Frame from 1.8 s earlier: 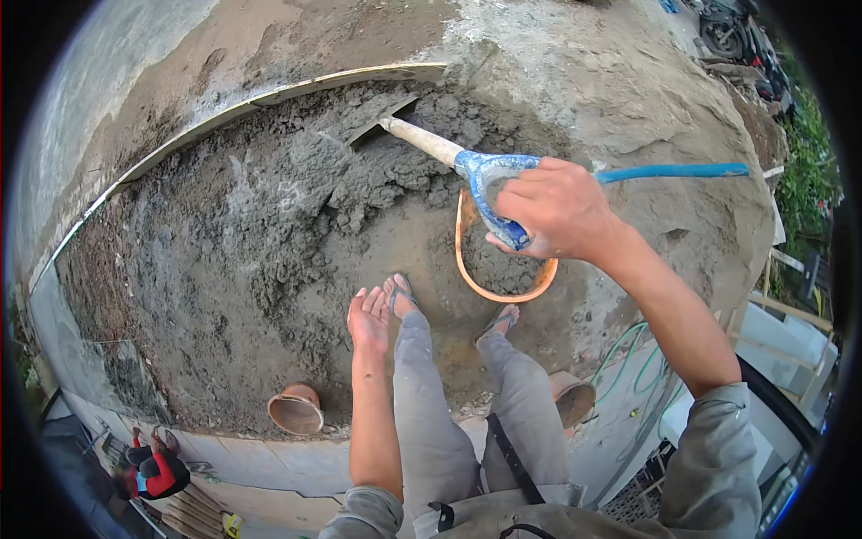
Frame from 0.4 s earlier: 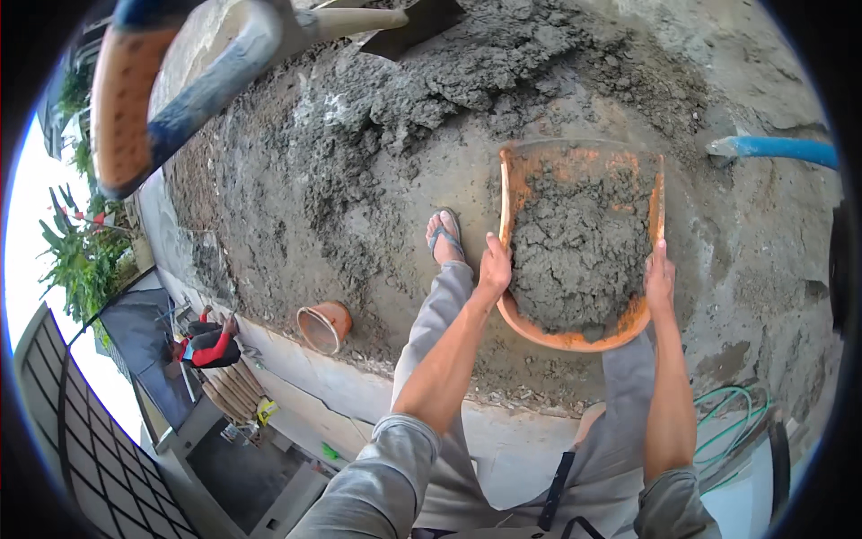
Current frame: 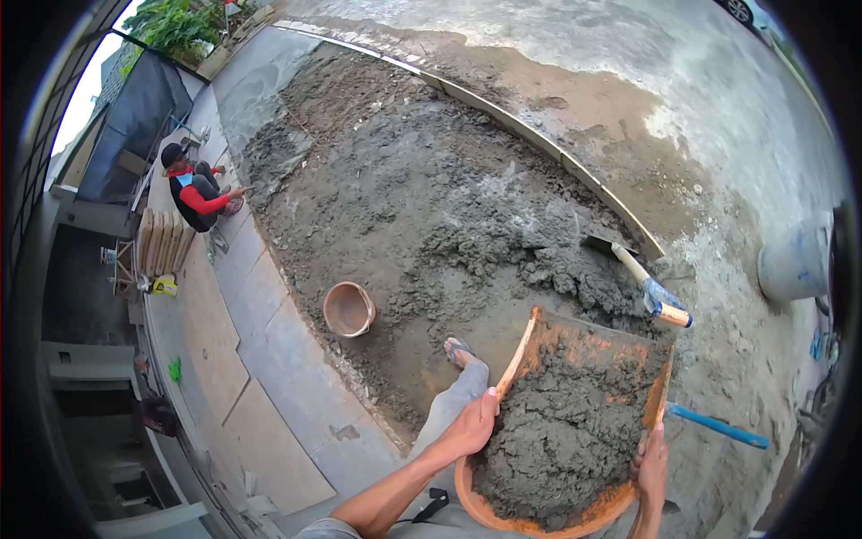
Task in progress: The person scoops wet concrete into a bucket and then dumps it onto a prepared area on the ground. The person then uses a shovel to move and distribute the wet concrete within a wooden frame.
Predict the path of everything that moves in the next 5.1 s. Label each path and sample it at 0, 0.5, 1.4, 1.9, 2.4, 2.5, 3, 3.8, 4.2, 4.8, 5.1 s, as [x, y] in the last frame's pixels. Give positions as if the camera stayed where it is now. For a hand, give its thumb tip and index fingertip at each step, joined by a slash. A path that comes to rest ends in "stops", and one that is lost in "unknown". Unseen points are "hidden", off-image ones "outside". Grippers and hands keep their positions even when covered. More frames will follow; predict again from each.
orange plastic scoop basket: [566, 420] [419, 331] [292, 105] [289, 48] [272, 37] [269, 35] [272, 42] [301, 61] [279, 62] [265, 87] [272, 101]
left hand: [491, 389]/[491, 416] [342, 305]/[368, 325] [263, 144]/[274, 151] [267, 81]/[275, 83] [254, 65]/[261, 64] [250, 61]/[257, 61] [255, 63]/[262, 64] [287, 84]/[288, 82] [265, 81]/[267, 83] [283, 60]/[289, 68] [287, 69]/[294, 73]
right hand: [664, 426]/[647, 456] [564, 264]/[566, 311] [341, 53]/[349, 65] [318, 14]/[324, 20] [292, 10]/[297, 13] [293, 8]/[295, 12] [287, 23]/[287, 28] [312, 44]/[310, 44] [288, 48]/[287, 47] [242, 95]/[242, 96] [242, 118]/[243, 124]

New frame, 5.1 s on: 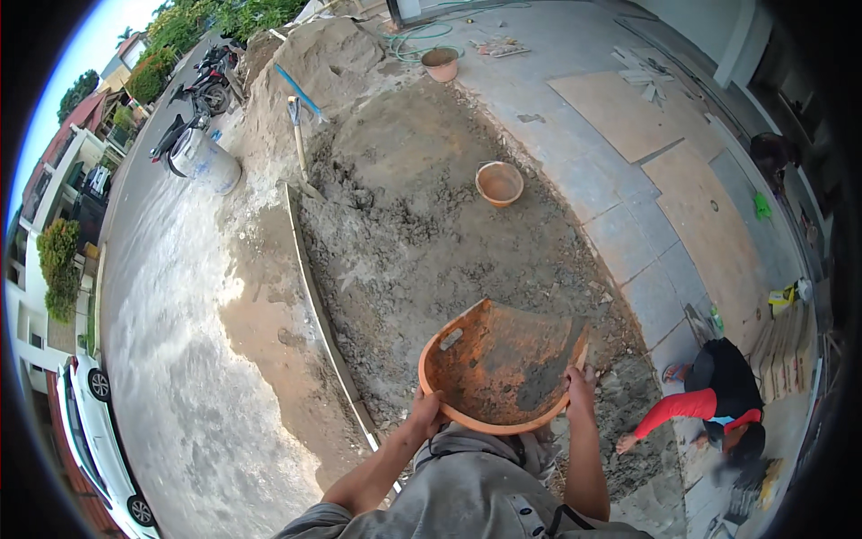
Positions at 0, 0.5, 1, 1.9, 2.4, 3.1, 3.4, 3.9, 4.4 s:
orange plastic scoop basket: [502, 367] [464, 235] [442, 135] [368, 127] stops
shovel with wooden shaft and blue D-grip: [300, 152] [300, 152] [300, 152] [300, 152] [309, 150] [355, 111] [393, 98] [402, 159] [422, 172]
left hand: [448, 396]/[442, 381] [461, 223]/[451, 235] [411, 119]/[413, 122] [387, 118]/[388, 122] [363, 119]/[363, 122] [335, 120]/[336, 116] [384, 109]/[386, 106] [389, 176]/[390, 172] [400, 174]/[403, 171]
right hand: [570, 368]/[574, 363] [524, 212]/[534, 221] [457, 103]/[463, 109] [365, 97]/[364, 96] [314, 99]/[312, 102] [352, 43]/[357, 43] [383, 40]/[388, 37] [376, 99]/[381, 95] [409, 110]/[414, 108]

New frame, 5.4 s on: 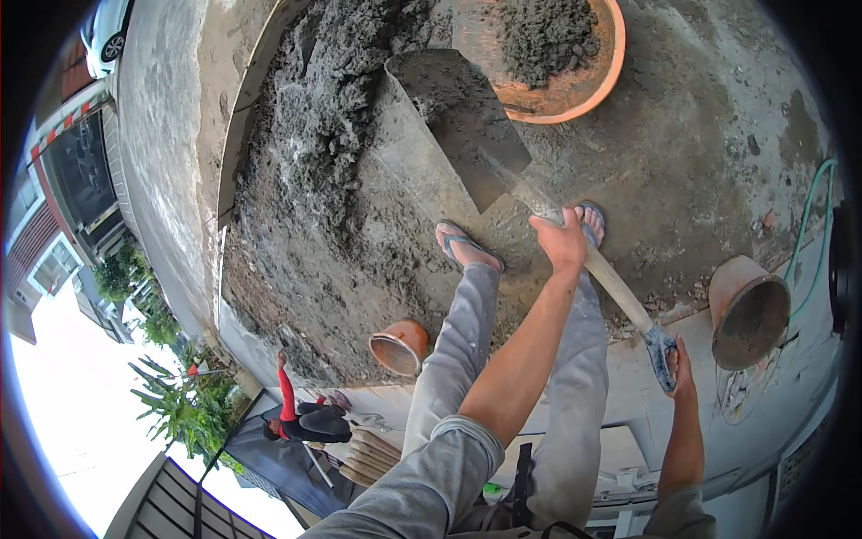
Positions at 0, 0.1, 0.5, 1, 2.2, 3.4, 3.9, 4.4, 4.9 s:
shovel with wooden shaft and blue D-grip: [572, 243] [552, 241] [559, 248] [459, 169] [509, 220] [447, 144] [441, 192] [442, 212] [438, 222]
left hand: [562, 207]/[546, 212] [538, 211]/[532, 210] [532, 207]/[537, 219] [402, 117]/[403, 126] [530, 185]/[505, 185] [410, 107]/[406, 115] [427, 158]/[425, 166] [469, 206]/[448, 209] [458, 204]/[441, 205]
right hand: [679, 335]/[672, 352] [689, 342]/[679, 359] [702, 416]/[689, 446] [577, 224]/[571, 253] [619, 330]/[616, 353] [537, 243]/[526, 260] [569, 307]/[558, 322] [575, 327]/[565, 340] [583, 345]/[575, 361]

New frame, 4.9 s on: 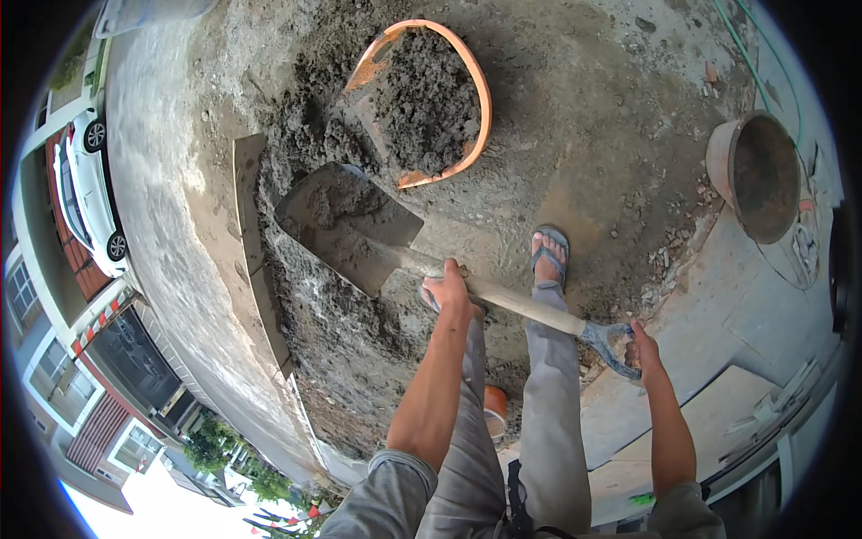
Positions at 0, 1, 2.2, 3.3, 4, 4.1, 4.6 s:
shovel with wooden shaft and blue D-grip: [465, 283] [431, 223] [443, 255] [398, 213] [396, 255] [385, 263] [435, 225]
left hand: [450, 260]/[442, 268] [378, 196]/[381, 201] [443, 251]/[416, 248] [341, 190]/[347, 198] [378, 238]/[380, 245] [378, 251]/[379, 257] [451, 222]/[423, 220]
right hand: [635, 320]/[635, 340] [496, 334]/[492, 352] [555, 364]/[548, 377] [471, 277]/[466, 297] [533, 331]/[527, 347] [534, 342]/[529, 357] [531, 342]/[528, 358]

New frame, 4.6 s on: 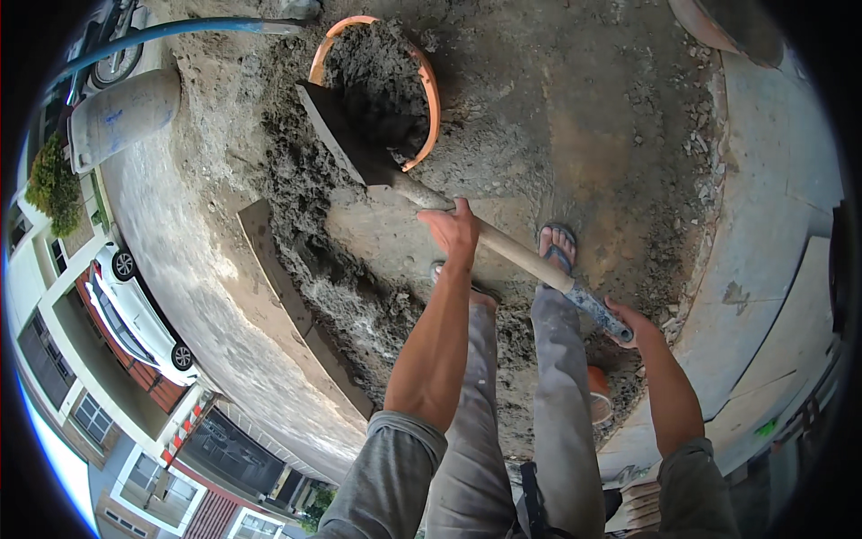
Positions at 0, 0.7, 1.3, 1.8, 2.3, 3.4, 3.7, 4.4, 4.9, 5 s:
orange plastic scoop basket: [380, 89] [380, 89] [380, 89] [380, 89] [380, 89] [387, 105] [389, 142] outside outside outside
shovel with wooden shaft and blue D-grip: [465, 224] [533, 269] [292, 357] [300, 353] [305, 367] stops
left hand: [461, 199]/[433, 210] [394, 293]/[406, 298] [295, 443]/[298, 422] [429, 460]/[440, 448] [430, 210]/[444, 206] [415, 165]/[438, 152] [430, 207]/[450, 190] outside/[478, 538] outside outside

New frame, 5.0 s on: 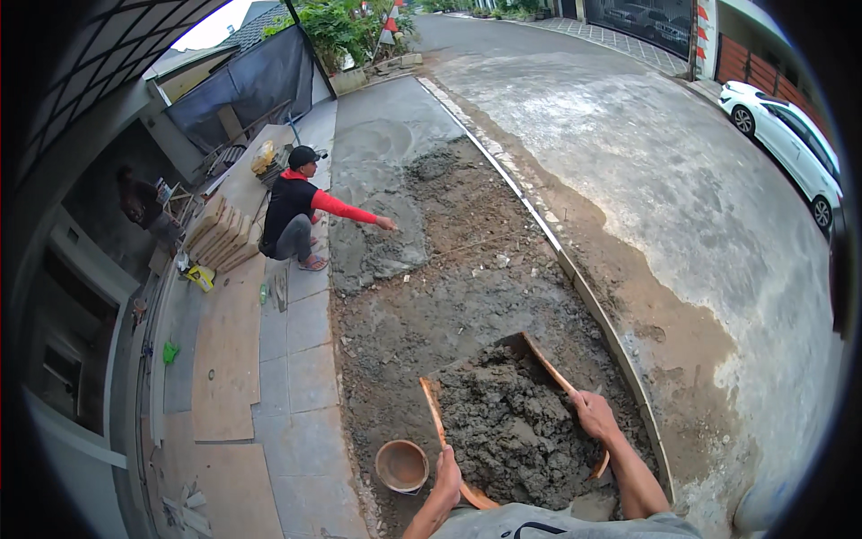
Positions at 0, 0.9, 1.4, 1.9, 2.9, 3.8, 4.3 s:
orange plastic scoop basket: [512, 426] [502, 182] [483, 145] [454, 130] [453, 176] [570, 144] [633, 207]
left hand: [452, 445]/[464, 432] [460, 197]/[467, 212] [453, 161]/[455, 173] [428, 148]/[432, 152] [427, 186]/[431, 190] [541, 121]/[544, 132] [616, 179]/[612, 190]
right hand: [578, 384]/[586, 399] [552, 175]/[561, 191] [519, 141]/[525, 151] [478, 125]/[485, 131] [483, 174]/[481, 174] [573, 182]/[565, 181] [586, 204]/[574, 223]

